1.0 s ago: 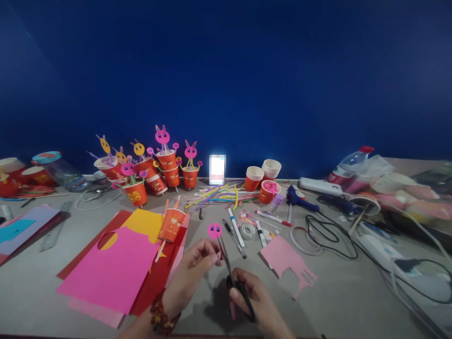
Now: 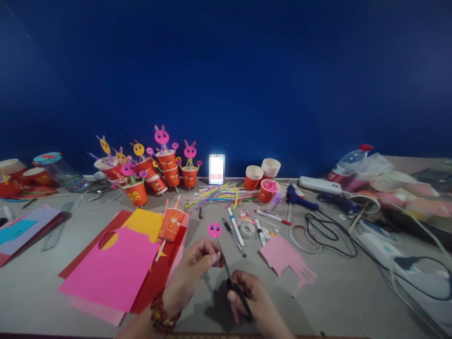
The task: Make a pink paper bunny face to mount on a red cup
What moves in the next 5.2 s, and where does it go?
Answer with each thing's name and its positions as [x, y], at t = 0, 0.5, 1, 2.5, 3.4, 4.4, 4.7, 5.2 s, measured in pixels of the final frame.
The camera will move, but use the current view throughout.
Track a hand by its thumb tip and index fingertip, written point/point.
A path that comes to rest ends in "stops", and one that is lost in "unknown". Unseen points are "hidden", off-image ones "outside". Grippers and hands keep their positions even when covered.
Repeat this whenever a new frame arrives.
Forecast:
left hand: [219, 255]/[214, 259] [219, 256]/[215, 261] [220, 256]/[218, 262] [219, 260]/[215, 269] [221, 258]/[217, 267] stops
right hand: [228, 292]/[236, 295] [227, 292]/[236, 295] [224, 279]/[234, 281] [227, 304]/[231, 302] [224, 301]/[233, 300] [226, 300]/[234, 300] [225, 300]/[233, 299] [228, 289]/[237, 293]

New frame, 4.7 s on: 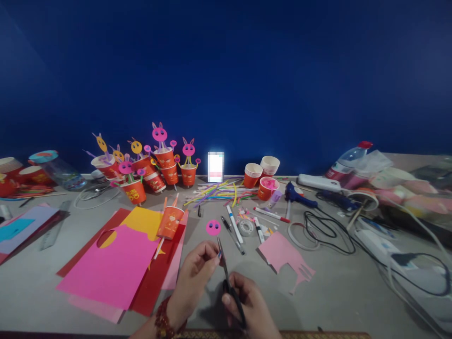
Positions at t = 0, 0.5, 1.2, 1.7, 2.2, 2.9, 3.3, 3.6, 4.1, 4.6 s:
black-handled scissors: [227, 279] [234, 277] [238, 257] [236, 258] [239, 262] [238, 266] [240, 266] [241, 268] [218, 276] [217, 274]
small paper bunny ear: [219, 254] [218, 256] [219, 271] [217, 267] [206, 260] [204, 256] stops
small paper bunny ear: hidden hidden hidden hidden hidden [201, 257] [202, 253] [202, 247] [210, 246] [210, 246]
left hand: [222, 256]/[218, 266] [219, 257]/[215, 263] [216, 270]/[216, 273] [216, 261]/[215, 270] [205, 252]/[202, 263] [199, 251]/[200, 256] [201, 247]/[202, 252] [201, 242]/[201, 248] [203, 245]/[207, 249] [204, 245]/[209, 250]
right hand: [224, 297]/[232, 296] [227, 286]/[235, 290] [219, 269]/[229, 264] [215, 269]/[226, 264] [229, 270]/[238, 273] [250, 275]/[252, 273] [250, 274]/[253, 273] [240, 271]/[249, 277] [217, 288]/[218, 291] [213, 287]/[220, 289]

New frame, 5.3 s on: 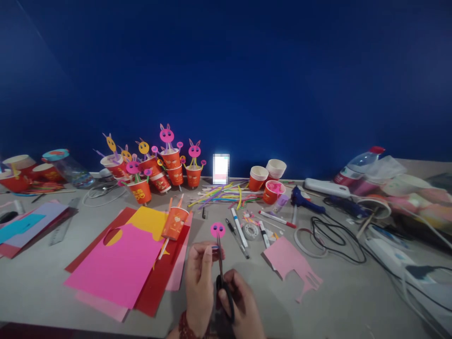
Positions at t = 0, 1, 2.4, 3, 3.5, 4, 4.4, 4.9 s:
black-handled scissors: [222, 277] [251, 278] [256, 288] stops
round pink paper bunny face: [218, 230] [218, 230] [217, 230] [217, 237] [220, 259] [219, 252] [206, 241] [204, 245]
small paper bunny ear: [215, 249] [204, 253] stops
left hand: [210, 248]/[213, 251] [202, 248]/[205, 250] [173, 223]/[164, 211] [189, 236]/[194, 230] [216, 247]/[214, 236] [213, 247]/[218, 249] [203, 237]/[205, 243] [203, 244]/[200, 235]
right hand: [220, 287]/[224, 293] [264, 293]/[262, 289] [224, 229]/[216, 223] [226, 231]/[220, 233] [225, 247]/[223, 251] [222, 245]/[222, 248] [222, 245]/[221, 247] [212, 254]/[214, 256]

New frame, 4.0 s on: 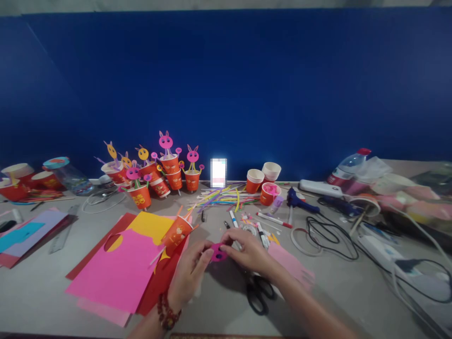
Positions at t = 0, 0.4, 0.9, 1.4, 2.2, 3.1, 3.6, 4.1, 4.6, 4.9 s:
round pink paper bunny face: [218, 252] [205, 243] [204, 246] [223, 255] [192, 247] [214, 226] [214, 208] [217, 214] [224, 249] [225, 252]
purple and white glue stick: [275, 204] [275, 204] [275, 204] [275, 204] [275, 204] [227, 261] [251, 260] [257, 261] [260, 276] [277, 281]
purple glue stick cap: hidden hidden hidden hidden [274, 209] [218, 246] [217, 233] [215, 225] stops
left hand: [213, 248]/[217, 250] [203, 239]/[205, 245] [203, 245]/[200, 237] [224, 262]/[224, 248] [190, 240]/[202, 238] [209, 210]/[228, 216] [205, 196]/[218, 209] [217, 208]/[224, 213] [221, 244]/[232, 232] [224, 255]/[233, 243]
right hand: [221, 246]/[221, 249] [221, 246]/[220, 248] [212, 254]/[213, 256] [228, 274]/[226, 270] [275, 219]/[277, 219] [220, 265]/[215, 262] [246, 262]/[244, 260] [259, 262]/[252, 250] [259, 276]/[254, 261] [269, 280]/[271, 268]

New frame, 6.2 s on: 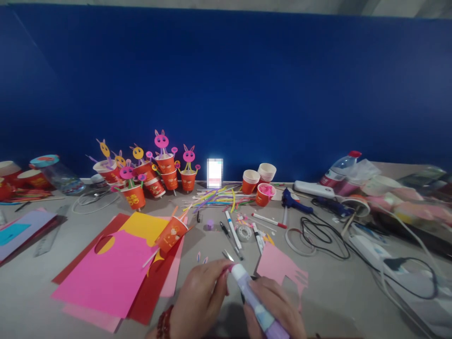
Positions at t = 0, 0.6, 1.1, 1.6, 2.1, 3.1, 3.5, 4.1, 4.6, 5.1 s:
purple and white glue stick: [257, 305] [253, 301] [251, 293] [251, 279] [254, 273] [251, 275] [256, 268] [253, 268] [252, 265] [250, 264]
left hand: [226, 276]/[237, 271] [223, 278]/[233, 283] [229, 277]/[235, 290] [227, 276]/[240, 271] [227, 277]/[241, 266] [227, 276]/[241, 261] [226, 279]/[237, 261] [224, 279]/[233, 259] stops
right hand: [249, 300]/[252, 285] [246, 292]/[246, 276] [241, 284]/[240, 273] [243, 273]/[241, 268] [245, 269]/[242, 266] [246, 265]/[243, 266] [247, 263]/[246, 266] [247, 261]/[245, 265] [242, 259]/[241, 262] [241, 260]/[239, 263]

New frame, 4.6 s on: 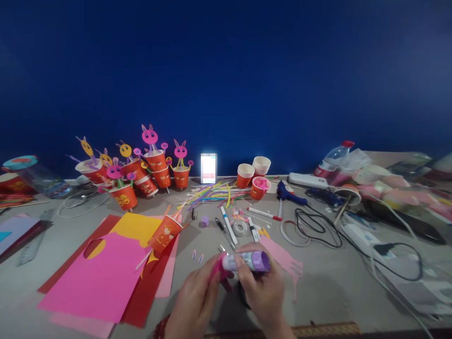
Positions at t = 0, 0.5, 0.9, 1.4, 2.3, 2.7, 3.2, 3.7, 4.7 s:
round pink paper bunny face: [222, 268] [222, 269] [221, 265] [220, 268] [195, 235] [209, 204] [208, 210] [209, 219] [201, 261]
purple and white glue stick: [246, 262] [244, 261] [241, 269] [243, 268] [255, 253] [243, 254] [226, 255] [225, 268] [266, 198]
purple glue stick cap: [204, 221] [204, 221] [204, 221] [204, 221] [204, 221] [207, 230] [211, 241] [214, 258] [262, 204]
left hand: [217, 277]/[225, 256] [218, 277]/[227, 253] [216, 277]/[227, 254] [217, 278]/[226, 256] [197, 235]/[196, 234] [213, 205]/[207, 209] [212, 211]/[206, 221] [215, 222]/[206, 232] [206, 259]/[205, 273]
right hand: [236, 256]/[234, 260] [235, 258]/[233, 261] [235, 257]/[233, 260] [237, 257]/[236, 261] [257, 253]/[253, 243] [243, 259]/[241, 244] [226, 264]/[224, 249] [222, 274]/[219, 259] [266, 205]/[273, 203]

